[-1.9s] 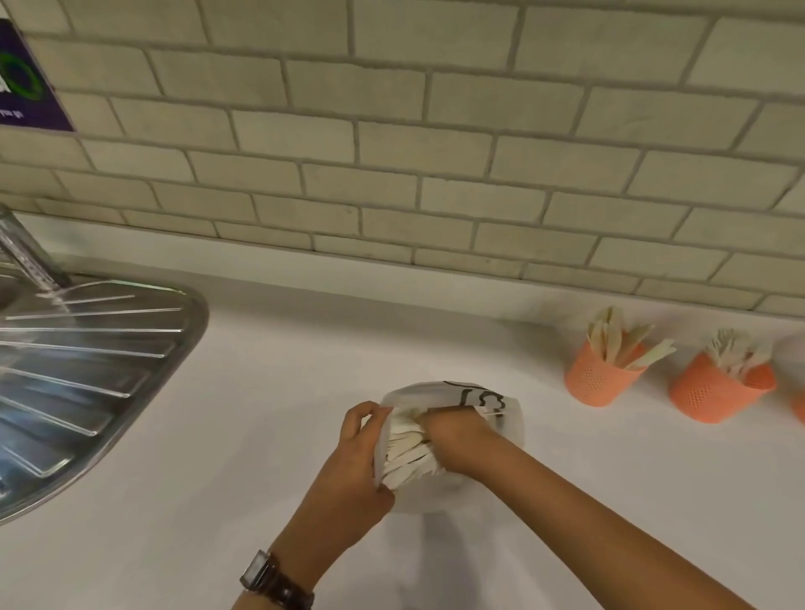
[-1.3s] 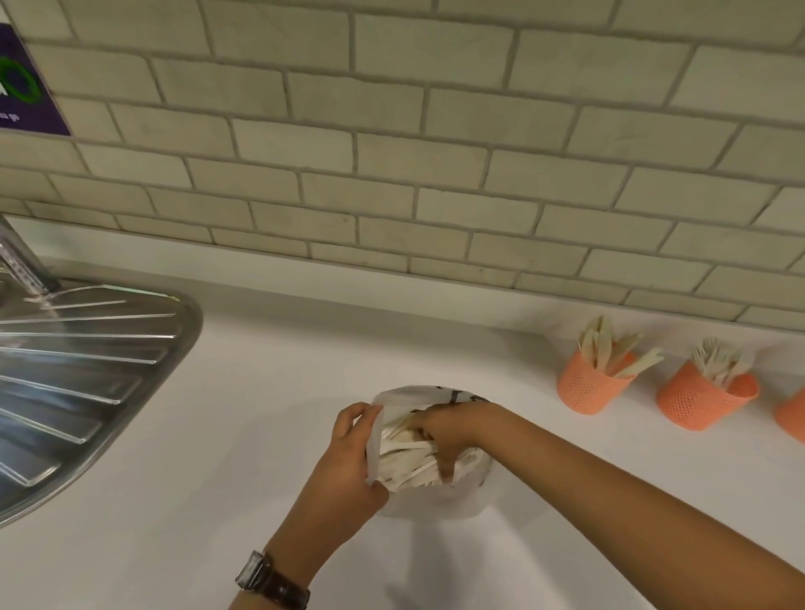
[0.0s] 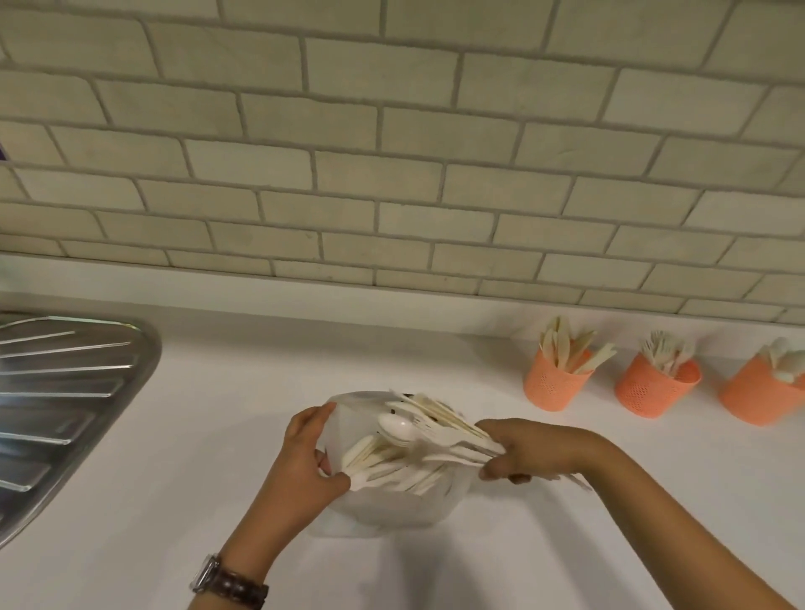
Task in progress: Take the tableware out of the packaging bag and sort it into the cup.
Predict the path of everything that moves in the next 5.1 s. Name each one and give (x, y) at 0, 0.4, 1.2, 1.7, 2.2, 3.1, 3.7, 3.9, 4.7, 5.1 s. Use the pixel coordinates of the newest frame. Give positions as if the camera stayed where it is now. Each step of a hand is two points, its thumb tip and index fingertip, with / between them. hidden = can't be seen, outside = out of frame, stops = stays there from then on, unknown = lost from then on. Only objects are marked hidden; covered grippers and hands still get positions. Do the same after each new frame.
bunch of white plastic spoons, knives and forks: (463, 440) (549, 447) outside outside outside outside outside outside outside outside
white plastic spoon: hidden (519, 461) outside outside outside hidden hidden hidden hidden hidden
cream plastic knife: hidden (484, 418) outside outside outside outside outside outside hidden hidden
left hand: (349, 475)/(338, 400) (427, 440)/(429, 404) outside outside outside outside outside outside (602, 372)/(573, 361) outside
right hand: (480, 476)/(479, 459) (519, 483)/(529, 490) outside outside outside outside outside outside outside outside

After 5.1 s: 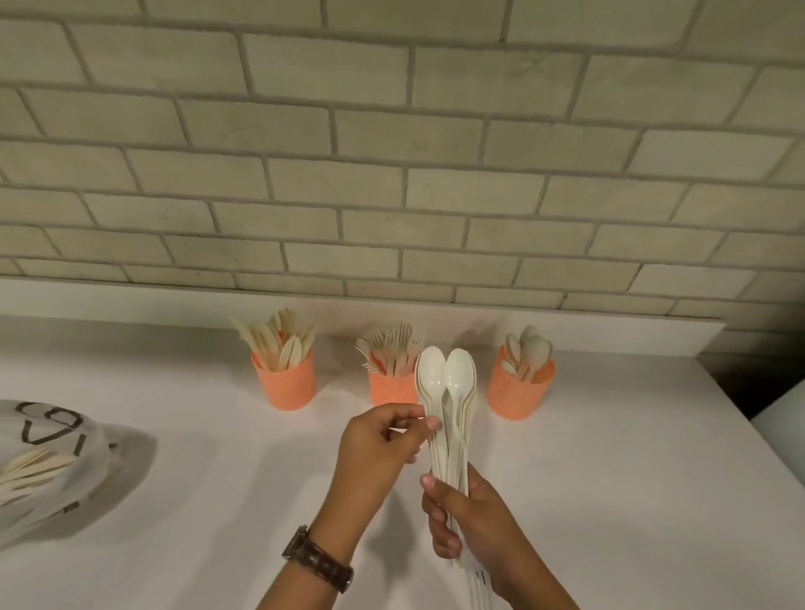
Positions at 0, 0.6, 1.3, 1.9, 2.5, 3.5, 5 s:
bunch of white plastic spoons, knives and forks: (450, 447) (612, 476) (635, 452) (568, 448) (570, 447) (625, 445) (637, 454)
nested white plastic spoons: (436, 421) (505, 361) (548, 362) hidden hidden hidden hidden
white plastic spoon: hidden hidden hidden (544, 456) (542, 448) (520, 364) hidden
white plastic spoon: hidden (615, 437) (636, 414) (570, 403) (572, 408) (628, 405) (514, 332)
left hand: (436, 421)/(429, 414) (507, 363)/(512, 366) (536, 373)/(522, 350) (533, 458)/(537, 449) (531, 434)/(534, 428) (514, 374)/(514, 370) (522, 340)/(532, 335)
right hand: (420, 481)/(425, 477) (572, 481)/(583, 508) (594, 458)/(601, 476) (532, 453)/(528, 493) (537, 456)/(525, 469) (587, 445)/(583, 461) (606, 447)/(613, 492)

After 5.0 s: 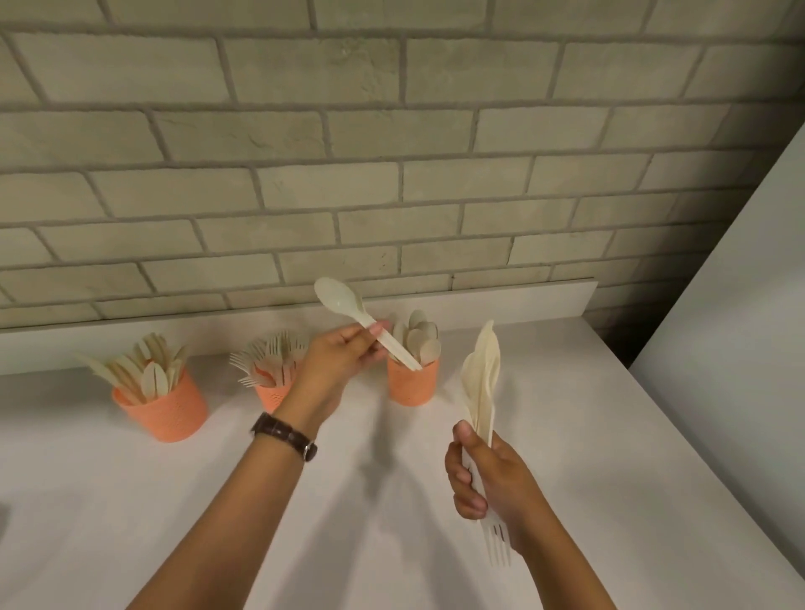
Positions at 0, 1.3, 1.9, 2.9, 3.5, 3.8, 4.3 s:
bunch of white plastic spoons, knives and forks: (482, 421) (406, 436) (327, 471) (182, 496) (168, 469) (143, 480) (105, 538)
few cream plastic knives: (484, 384) (407, 396) (279, 425) (18, 350) (129, 376) hidden hidden
white plastic spoon: hidden hidden (332, 450) (185, 471) (171, 439) (143, 453) (101, 501)
left hand: (377, 329)/(388, 322) (406, 424)/(404, 405) (284, 432)/(303, 429) (28, 354)/(38, 365) (119, 394)/(111, 378) (100, 450)/(90, 442) (90, 532)/(119, 513)
right hand: (454, 421)/(464, 462) (375, 455)/(378, 479) (294, 487)/(287, 481) (151, 489)/(146, 509) (138, 451)/(133, 475) (152, 433)/(97, 491) (135, 454)/(64, 571)

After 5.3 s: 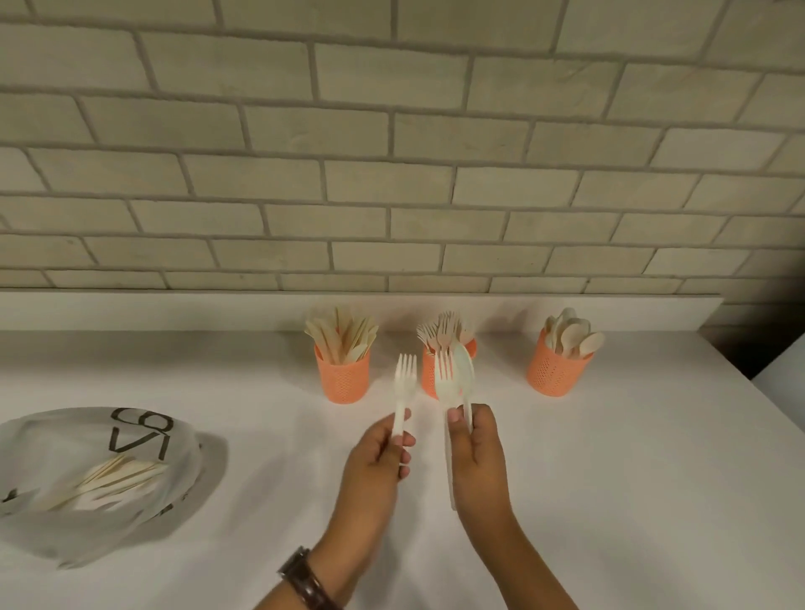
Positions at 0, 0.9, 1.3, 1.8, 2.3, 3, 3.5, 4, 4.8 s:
translucent plastic bag with black print: (94, 482) (94, 482) (94, 482) (94, 482) (94, 482) (114, 485) (110, 494) (105, 498) (85, 486)
white plastic forks: (401, 409) (449, 311) (469, 335) hidden hidden hidden hidden hidden hidden
white plastic spoon: (467, 409) (570, 430) (624, 404) (575, 343) hidden hidden hidden hidden hidden
bunch of cream plastic knives and spoons: hidden hidden hidden hidden hidden (93, 502) (124, 500) (118, 502) (88, 504)
left hand: (399, 432)/(415, 410) (455, 325)/(459, 327) (461, 344)/(468, 346) (426, 379)/(442, 374) (138, 445)/(144, 440) outside/(18, 443) (0, 553)/(17, 455) (3, 543)/(11, 452) outside
right hand: (450, 408)/(447, 426) (574, 429)/(565, 434) (606, 410)/(610, 416) (593, 355)/(594, 368) (398, 443)/(394, 445) (113, 519)/(111, 474) (160, 495)/(158, 478) (65, 517)/(129, 461) (120, 466)/(102, 477)

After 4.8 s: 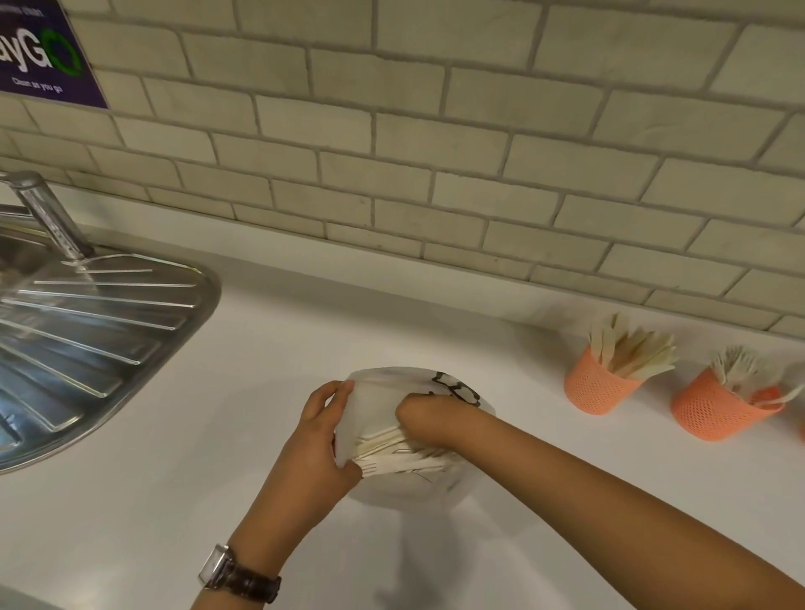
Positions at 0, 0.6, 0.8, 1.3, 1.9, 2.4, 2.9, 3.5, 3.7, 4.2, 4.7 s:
translucent plastic bag with black print: (413, 436) (426, 443) (427, 446) (432, 448) (408, 439) (402, 434) stops
bunch of cream plastic knives and spoons: (400, 450) (407, 454) (411, 456) (419, 461) (461, 413) (641, 471) outside outside outside outside outside
white plastic spoon: hidden hidden hidden hidden hidden (560, 421) outside outside outside outside hidden
left hand: (370, 457)/(355, 377) (386, 461)/(377, 381) (387, 461)/(378, 381) (390, 458)/(386, 377) (368, 449)/(354, 372) (466, 415)/(464, 370) outside outside outside outside outside
right hand: (416, 422)/(418, 431) (437, 466)/(435, 451) (442, 469)/(436, 450) (425, 472)/(426, 445) (492, 433)/(491, 418) (608, 491)/(602, 489) outside outside outside outside outside

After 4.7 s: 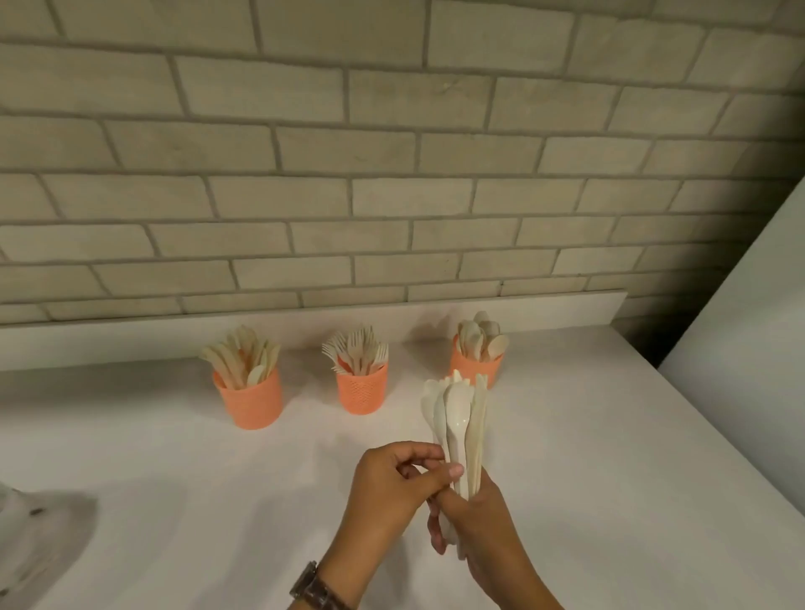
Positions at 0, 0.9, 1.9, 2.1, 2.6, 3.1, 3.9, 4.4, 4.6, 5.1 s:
bunch of cream plastic knives and spoons: (460, 450) (555, 420) (621, 406) (602, 406) (581, 410) (610, 422) (661, 410) (653, 411) (648, 411) (642, 412)
small bunch of white plastic spoons: (453, 447) (527, 423) hidden hidden (424, 367) (454, 367) (480, 313) (470, 331) (471, 335) (488, 350)
left hand: (460, 467)/(446, 452) (535, 421)/(536, 433) unknown
right hand: (427, 482)/(421, 467) (542, 421)/(507, 438) (581, 420)/(591, 432) (565, 421)/(574, 433) (540, 426)/(549, 437) (566, 433)/(574, 444) (621, 419)/(633, 433) (616, 420)/(627, 433) (612, 421)/(622, 435) (604, 421)/(612, 433)

